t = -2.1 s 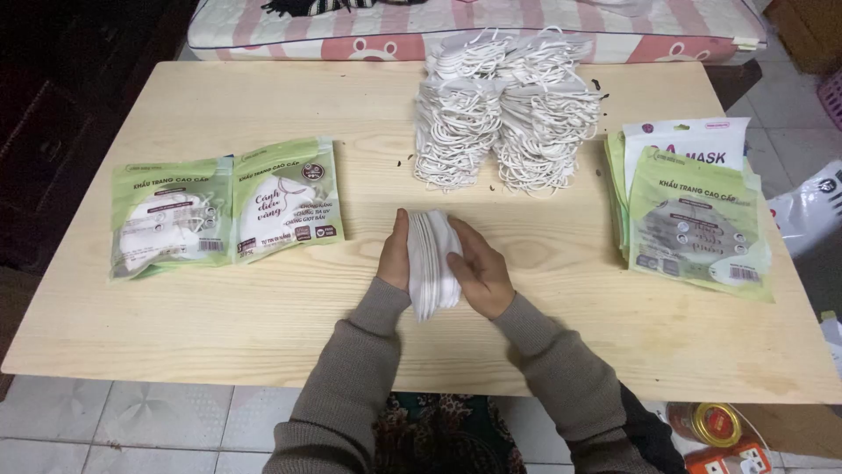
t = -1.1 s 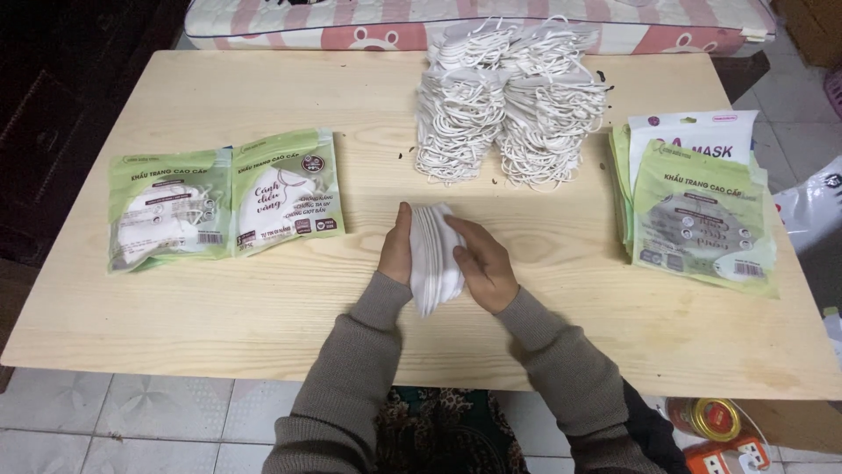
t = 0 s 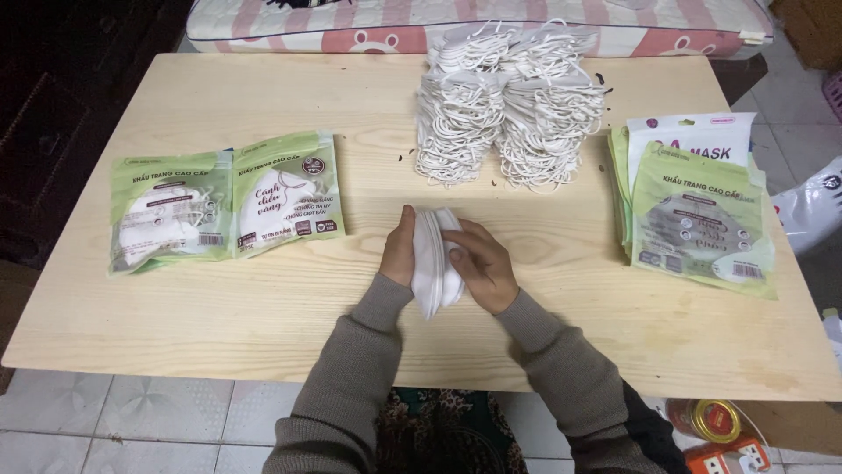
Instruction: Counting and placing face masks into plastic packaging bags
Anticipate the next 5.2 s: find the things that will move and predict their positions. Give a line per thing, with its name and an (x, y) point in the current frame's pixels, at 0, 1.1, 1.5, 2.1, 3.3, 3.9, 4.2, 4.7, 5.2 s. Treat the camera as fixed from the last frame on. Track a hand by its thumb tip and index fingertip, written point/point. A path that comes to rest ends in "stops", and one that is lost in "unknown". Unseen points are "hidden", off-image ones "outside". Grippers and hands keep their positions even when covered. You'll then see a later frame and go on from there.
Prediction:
stack of folded white masks: (435, 259) (436, 261) (438, 261) (440, 260) (458, 224) (462, 228) (390, 188) (416, 195) (440, 205)
single folded white mask: hidden hidden hidden hidden (461, 277) (461, 277) (453, 259) (489, 216) (500, 222)
left hand: (410, 204)/(424, 215) (414, 201)/(424, 214) (417, 201)/(425, 215) (415, 202)/(426, 212) (452, 236)/(443, 220) (447, 250)/(447, 218) (401, 207)/(398, 193) (416, 221)/(408, 203) (429, 228)/(415, 203)
right hand: (456, 250)/(445, 231) (460, 249)/(455, 219) (450, 259)/(452, 229) (448, 259)/(451, 228) (478, 235)/(495, 209) (473, 248)/(494, 187) (458, 249)/(462, 219) (498, 248)/(501, 224) (658, 281)/(672, 243)

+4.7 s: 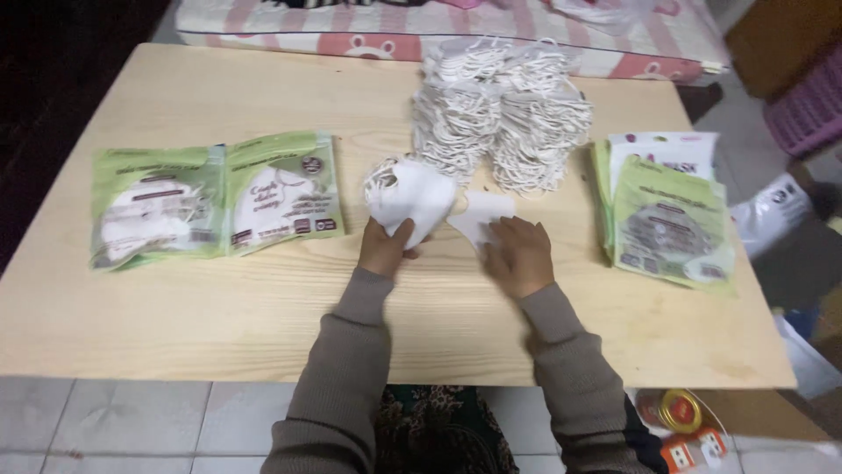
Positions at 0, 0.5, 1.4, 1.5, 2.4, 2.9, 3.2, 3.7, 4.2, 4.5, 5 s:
stack of folded white masks: (412, 196) (435, 207) (307, 309) (344, 322) (572, 281) (571, 287) (558, 303) (496, 308) (491, 313) (480, 318) (430, 316)
green plastic mask bag: (672, 222) (675, 223) (461, 274) (459, 271) (448, 283) (433, 298) (424, 291) (421, 293) (425, 296) (421, 299) (456, 318)
left hand: (413, 221)/(403, 203) (425, 228)/(411, 204) (324, 337)/(310, 321) (349, 343)/(344, 323) (475, 363)/(460, 300) (497, 328)/(476, 289) (465, 315)/(466, 285) (451, 300)/(447, 290) (463, 310)/(460, 296) (461, 312)/(459, 295) (501, 360)/(503, 334)
right hand: (490, 249)/(491, 226) (632, 281)/(644, 246) (426, 294)/(439, 242) (417, 332)/(398, 272) (564, 294)/(581, 268) (565, 297)/(583, 271) (552, 304)/(560, 274) (503, 320)/(510, 297) (483, 315)/(486, 294) (477, 319)/(479, 303) (478, 317)/(465, 309)

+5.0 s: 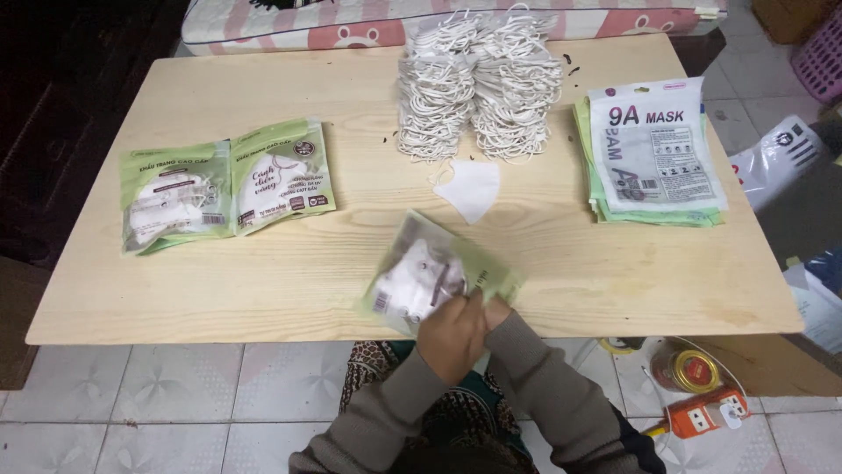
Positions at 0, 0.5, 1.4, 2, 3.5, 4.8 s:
stack of folded white masks: (421, 283) (421, 324) (417, 292) (420, 297) (454, 292) (406, 278)
green plastic mask bag: (438, 279) (434, 323) (415, 282) (417, 289) (453, 287) (411, 276)
left hand: (481, 316)/(483, 292) (413, 326)/(412, 289) (448, 336)/(414, 258) (397, 320)/(369, 272) (460, 279)/(451, 254) (350, 317)/(384, 281)
right hand: (466, 282)/(455, 276) (461, 269)/(453, 258) (414, 287)/(410, 259) (455, 295)/(459, 261) (457, 277)/(458, 251) (474, 304)/(473, 270)

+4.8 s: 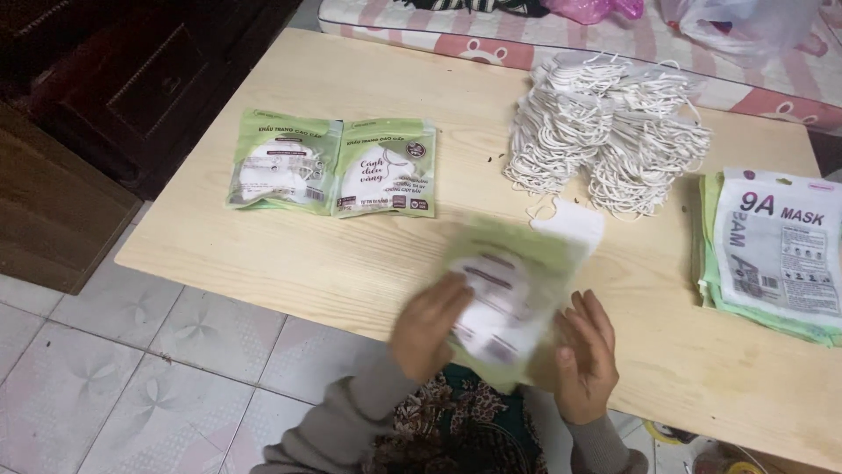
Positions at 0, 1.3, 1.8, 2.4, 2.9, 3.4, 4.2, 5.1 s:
green plastic mask bag: (504, 300) (278, 153) stops
thick stack of white masks: (555, 129) (555, 129) (555, 129) (551, 127) (557, 207) (550, 221) (556, 211) (550, 214)
left hand: (428, 322)/(476, 297) (534, 300)/(526, 294) (525, 255)/(517, 246) (485, 228)/(483, 236) (480, 225)/(479, 233) (478, 228)/(477, 235) (483, 232)/(480, 238) (487, 213)/(484, 214)
right hand: (567, 348)/(572, 313) (504, 283)/(495, 244) (532, 233)/(527, 205) (565, 149)/(560, 115) (540, 242)/(549, 207) (538, 237)/(556, 191) (523, 242)/(551, 202) (538, 249)/(547, 232)

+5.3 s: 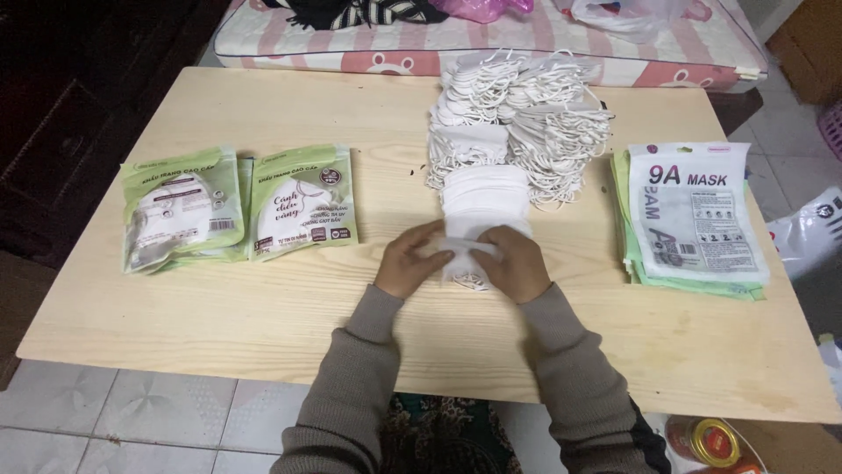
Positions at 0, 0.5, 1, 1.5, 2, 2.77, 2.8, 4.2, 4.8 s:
small bunch of white masks: (463, 253) (435, 252) (440, 268) (444, 265) (455, 268) (431, 252) (431, 253) (441, 266) (442, 270)
left hand: (455, 255)/(443, 223) (400, 232)/(412, 220) (419, 241)/(424, 237) (416, 237)/(420, 234) (422, 239)/(427, 235) (394, 233)/(397, 226) (391, 233)/(394, 227) (412, 235)/(420, 235) (417, 237)/(428, 234)
right hand: (475, 253)/(478, 244) (480, 240)/(488, 215) (487, 233)/(493, 223) (515, 234)/(515, 230) (469, 245)/(474, 239) (484, 235)/(496, 209) (484, 237)/(496, 208) (465, 260)/(467, 241) (455, 265)/(449, 246)

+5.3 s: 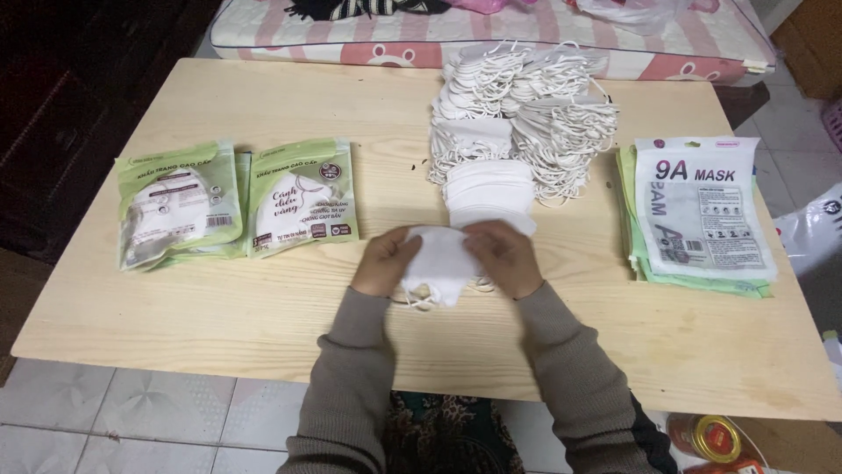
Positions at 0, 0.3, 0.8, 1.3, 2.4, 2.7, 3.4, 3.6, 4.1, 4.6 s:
small bunch of white masks: (438, 262) (422, 246) (426, 251) (436, 258) (421, 248) (426, 253) (441, 257) (441, 258) (437, 257) (430, 251)
left hand: (420, 241)/(426, 227) (387, 225)/(392, 212) (394, 227)/(398, 217) (410, 237)/(417, 228) (383, 226)/(390, 213) (392, 230)/(397, 219) (407, 232)/(415, 223) (410, 229)/(419, 220) (408, 230)/(416, 220) (395, 227)/(402, 216)
right hand: (469, 242)/(463, 227) (489, 238)/(497, 206) (490, 236)/(500, 220) (513, 223)/(530, 202) (489, 230)/(502, 205) (493, 229)/(502, 213) (472, 237)/(480, 227) (462, 239)/(471, 231) (472, 228)/(475, 223) (508, 228)/(515, 213)

